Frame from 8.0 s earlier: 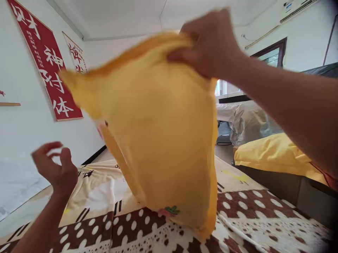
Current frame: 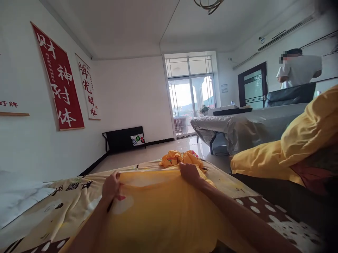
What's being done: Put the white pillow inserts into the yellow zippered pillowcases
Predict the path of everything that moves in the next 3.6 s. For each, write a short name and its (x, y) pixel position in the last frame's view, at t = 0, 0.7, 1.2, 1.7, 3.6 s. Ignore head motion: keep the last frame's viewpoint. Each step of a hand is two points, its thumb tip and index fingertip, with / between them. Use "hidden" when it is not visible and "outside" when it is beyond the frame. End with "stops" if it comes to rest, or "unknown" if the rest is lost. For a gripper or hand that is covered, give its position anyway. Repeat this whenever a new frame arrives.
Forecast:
yellow pillowcase: (156, 207) (161, 179) (159, 200) (166, 237) (167, 209)
white pillow insert: hidden (154, 205) (154, 175) (153, 197) hidden
left hand: (119, 172)/(121, 175) (121, 195)/(122, 194) (110, 167)/(114, 167) (119, 188)/(118, 193) (171, 187)/(174, 186)
right hand: (180, 169)/(181, 168) (196, 185)/(192, 184) (188, 153)/(186, 156) (186, 175)/(182, 175) (177, 187)/(175, 187)

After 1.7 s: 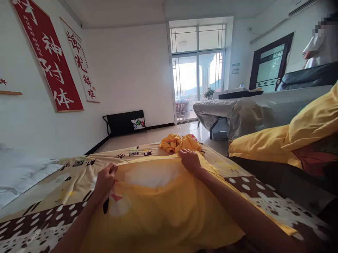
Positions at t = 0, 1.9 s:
yellow pillowcase: (161, 205) (164, 184)
left hand: (117, 166)/(118, 170) (168, 166)/(171, 165)
right hand: (184, 155)/(180, 156) (174, 166)/(172, 166)

